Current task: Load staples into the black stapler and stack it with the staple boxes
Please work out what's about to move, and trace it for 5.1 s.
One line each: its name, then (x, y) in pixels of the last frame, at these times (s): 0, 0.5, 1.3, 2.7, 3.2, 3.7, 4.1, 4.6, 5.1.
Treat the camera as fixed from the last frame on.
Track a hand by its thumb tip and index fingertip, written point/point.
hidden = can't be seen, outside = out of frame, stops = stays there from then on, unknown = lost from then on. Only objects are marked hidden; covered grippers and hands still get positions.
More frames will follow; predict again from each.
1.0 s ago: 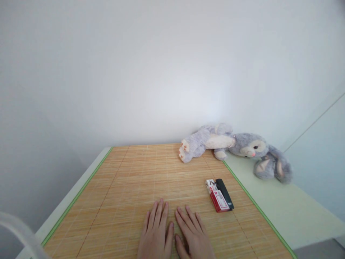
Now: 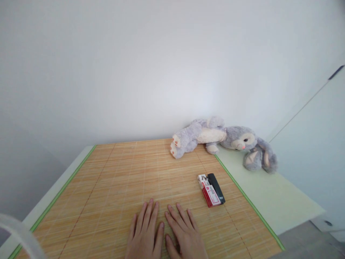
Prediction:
left hand: (159, 226)/(160, 205) (160, 226)/(160, 205) (163, 238)/(159, 214) (164, 250)/(162, 223) (165, 253)/(163, 226) outside/(168, 258) outside/(168, 243) (163, 234)/(164, 212) (176, 214)/(176, 199)
right hand: (172, 236)/(164, 213) (172, 236)/(165, 214) (168, 243)/(164, 219) (169, 243)/(164, 220) (169, 242)/(163, 220) (168, 244)/(164, 220) (170, 241)/(164, 219) (171, 239)/(165, 216) (221, 193)/(220, 179)

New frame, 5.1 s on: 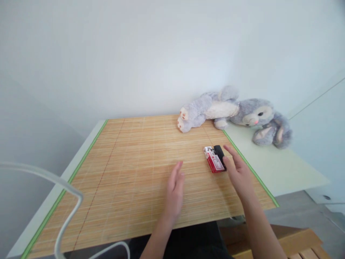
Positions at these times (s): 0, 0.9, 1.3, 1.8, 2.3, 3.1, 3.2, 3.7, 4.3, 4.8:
black stapler: (220, 156) (168, 165) (188, 162) (187, 162) (187, 163) (164, 161) (165, 158) (177, 159) stops
small white box with black picture: (209, 150) (155, 162) (163, 148) stops
red and white staple box with staple picture: hidden hidden (150, 179) (150, 179) (150, 179) (157, 185) (157, 185) (154, 186) (173, 180) (167, 178)
red-bordered white staple box: (217, 163) (153, 175) (137, 168) (119, 191) (112, 175) (113, 180) stops
left hand: (181, 174)/(182, 163) (158, 174)/(152, 162) (142, 168)/(136, 155) (124, 190)/(123, 175) (133, 176)/(135, 169) (160, 182)/(160, 167) (160, 181)/(159, 165) (155, 186)/(153, 170) (169, 188)/(168, 173) (159, 186)/(159, 177)
right hand: (225, 158)/(225, 147) (165, 165)/(169, 151) (185, 163)/(188, 151) (185, 162)/(188, 151) (186, 163)/(186, 152) (156, 163)/(158, 157) (160, 156)/(161, 151) (203, 155)/(194, 155) (182, 173)/(183, 183) (171, 172)/(175, 180)

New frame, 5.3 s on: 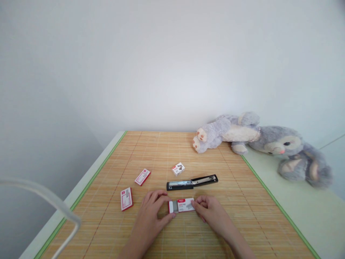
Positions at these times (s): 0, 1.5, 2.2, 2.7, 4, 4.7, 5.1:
black stapler: (192, 183) (192, 183) (192, 183) (192, 181) (191, 196) stops
red-bordered white staple box: (127, 199) (127, 199) (127, 199) (127, 199) (127, 199) (127, 198) (135, 197)
left hand: (172, 213)/(172, 203) (175, 212)/(176, 201) (176, 212)/(176, 197) (185, 213)/(180, 190) (189, 216)/(179, 190) (133, 195)/(125, 187) (141, 197)/(137, 185)
right hand: (191, 200)/(195, 210) (179, 208)/(179, 209) (195, 208)/(193, 200) (207, 184)/(209, 168) (186, 189)/(187, 187) stops

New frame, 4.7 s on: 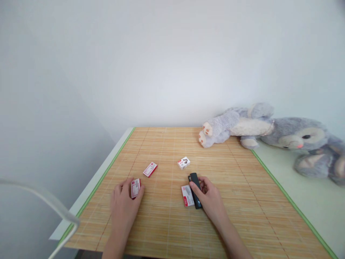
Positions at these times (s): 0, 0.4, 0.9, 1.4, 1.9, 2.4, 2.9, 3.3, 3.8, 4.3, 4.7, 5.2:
black stapler: (196, 190) (195, 191) (195, 191) (195, 190) (196, 190) (195, 190) (199, 186) (205, 192) (202, 190) stops
red and white staple box with staple picture: (188, 196) (188, 196) (188, 196) hidden hidden hidden hidden hidden hidden (164, 185) (154, 184) (154, 184)
red-bordered white staple box: (135, 188) (142, 187) (157, 197) (187, 195) (191, 198) (191, 198) hidden hidden hidden hidden (142, 172) (135, 162)
red-bordered white staple box: (150, 169) (150, 169) (150, 169) (150, 169) (151, 168) (185, 191) (191, 199) (191, 199) (190, 199) (158, 187) (132, 179) (125, 187)
left hand: (141, 186)/(134, 178) (148, 187)/(145, 176) (160, 208)/(161, 184) (195, 215)/(191, 185) (150, 177)/(156, 163) (183, 201)/(187, 182) (201, 220)/(196, 182) (199, 213)/(196, 184) (198, 213)/(195, 185) (164, 192)/(161, 173) (139, 180)/(137, 167) (132, 186)/(125, 174)
right hand: (192, 183)/(194, 182) (191, 183)/(193, 180) (191, 183)/(193, 181) (192, 182)/(194, 181) (193, 182)/(195, 182) (193, 182)/(195, 181) (197, 184)/(195, 178) (209, 185)/(206, 177) (202, 182)/(200, 176) (204, 177)/(201, 174) stops

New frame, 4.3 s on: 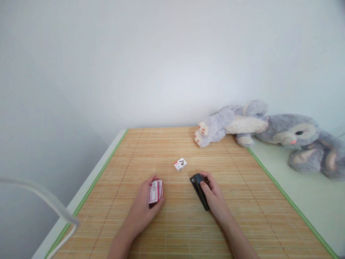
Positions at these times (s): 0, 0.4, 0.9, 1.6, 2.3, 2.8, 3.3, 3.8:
black stapler: (201, 191) (200, 191) (200, 191) (200, 192) (191, 176) (156, 172) (144, 180) (146, 176)
small white box with black picture: (180, 164) (180, 164) (180, 164) (180, 164) (178, 164) (145, 168) (138, 170) (142, 163)
red and white staple box with staple picture: (161, 190) (150, 189) (150, 189) (150, 189) (134, 190) (135, 188) hidden hidden
red-bordered white staple box: hidden (134, 181) (124, 170) stops
red-bordered white staple box: (154, 192) (125, 185) (118, 194) hidden hidden hidden hidden hidden
left hand: (161, 197)/(156, 178) (134, 186)/(131, 172) (125, 193)/(118, 181) (142, 185)/(137, 175) (139, 186)/(134, 173) (137, 186)/(134, 174) (135, 182)/(134, 169) (140, 172)/(140, 164)
right hand: (201, 180)/(198, 176) (201, 180)/(199, 176) (200, 179)/(198, 176) (200, 180)/(198, 176) (188, 167)/(186, 157) (151, 170)/(149, 162) (144, 187)/(149, 164) (148, 192)/(147, 175)

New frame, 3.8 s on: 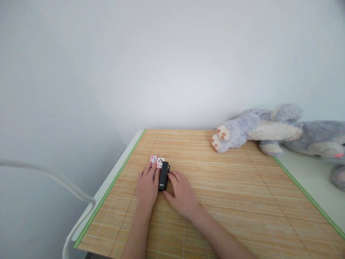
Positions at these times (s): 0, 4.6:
left hand: (158, 172)/(158, 163) outside
right hand: (166, 192)/(165, 175) (194, 221)/(191, 198)

